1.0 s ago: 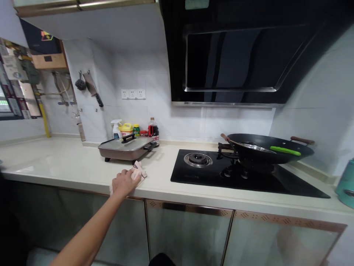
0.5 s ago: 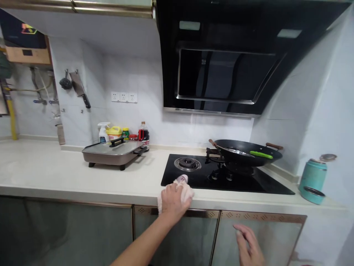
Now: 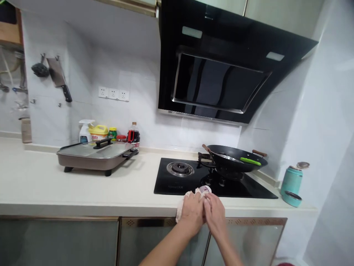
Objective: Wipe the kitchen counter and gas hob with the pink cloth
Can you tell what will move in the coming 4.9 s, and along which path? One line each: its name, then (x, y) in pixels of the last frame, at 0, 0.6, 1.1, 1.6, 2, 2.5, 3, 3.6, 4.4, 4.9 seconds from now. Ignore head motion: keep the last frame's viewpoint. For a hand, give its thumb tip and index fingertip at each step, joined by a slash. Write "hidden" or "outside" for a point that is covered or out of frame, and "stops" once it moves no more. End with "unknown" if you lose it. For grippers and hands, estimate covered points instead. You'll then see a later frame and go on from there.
pink cloth: (198, 197) (165, 201) (171, 201) (198, 184) (186, 199) (139, 203) (188, 202) (254, 201) (176, 204) (199, 188)
left hand: (203, 206)/(205, 199) (161, 213)/(166, 199) (174, 196)/(172, 191) unknown
right hand: (205, 201)/(202, 198) (170, 217)/(169, 201) (204, 241)/(198, 232) (190, 200)/(194, 192) (186, 194)/(184, 189) (124, 213)/(127, 191) (187, 213)/(191, 201) (255, 202)/(257, 204) (177, 219)/(178, 204) (197, 184)/(198, 178)

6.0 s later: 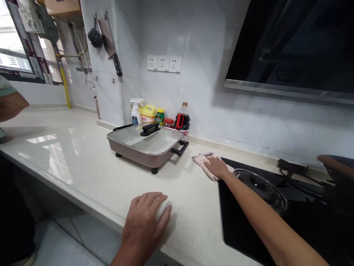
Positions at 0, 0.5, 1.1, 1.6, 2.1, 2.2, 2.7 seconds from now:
pink cloth: (210, 164) (185, 169) (183, 219) (183, 192) (196, 161) (199, 160) (201, 184)
left hand: (167, 207)/(169, 199) (162, 201)/(165, 195) (167, 205)/(170, 192) (201, 203)/(196, 185) (210, 162)/(206, 158) (214, 164)/(209, 158) (216, 190)/(211, 183)
right hand: (205, 162)/(206, 157) (176, 165)/(179, 158) (177, 237)/(172, 212) outside/(310, 259) outside outside outside

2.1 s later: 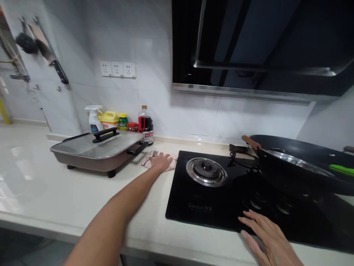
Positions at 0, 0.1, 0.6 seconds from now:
pink cloth: (159, 160) (162, 159) (158, 180)
left hand: (171, 159)/(169, 157) (175, 160)/(172, 156) (170, 182)/(168, 178)
right hand: (243, 236)/(239, 220) (243, 235)/(239, 220) (246, 228)/(238, 220)

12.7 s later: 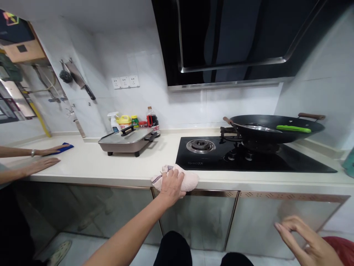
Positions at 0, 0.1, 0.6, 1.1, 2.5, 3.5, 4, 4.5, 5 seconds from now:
pink cloth: (178, 180) (183, 180) (228, 180) (232, 181) (225, 180) (184, 162) (200, 164) (215, 154) (222, 143)
left hand: (184, 192)/(183, 176) (190, 193)/(188, 176) (237, 194)/(237, 177) (234, 188)/(240, 180) (227, 189)/(233, 175) (189, 167)/(181, 152) (209, 164)/(206, 157) (220, 151)/(221, 147) (229, 142)/(227, 140)
right hand: (277, 226)/(274, 223) (272, 213)/(268, 202) (264, 182)/(261, 173) (266, 182)/(261, 173) (261, 180)/(260, 172) (262, 180)/(260, 173) (263, 169)/(265, 175) (271, 171)/(264, 174) (273, 172)/(264, 173)

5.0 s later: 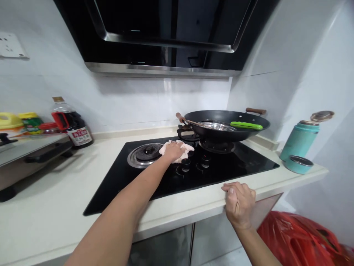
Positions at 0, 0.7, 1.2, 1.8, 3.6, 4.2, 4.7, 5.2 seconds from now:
pink cloth: (178, 150) (176, 155) (165, 186) (174, 215) (201, 191) (188, 210) (146, 207) (139, 245)
left hand: (185, 147)/(183, 144) (183, 154)/(184, 151) (177, 186)/(177, 176) (133, 201)/(139, 185) (89, 215)/(93, 205) (91, 217)/(94, 207) (78, 214)/(91, 208) (73, 212)/(82, 215)
right hand: (232, 189)/(223, 190) (230, 189)/(223, 189) (227, 187)/(222, 188) (177, 198)/(178, 182) (182, 173)/(187, 173) (166, 196)/(167, 186) (121, 202)/(118, 193) (113, 233)/(109, 229)

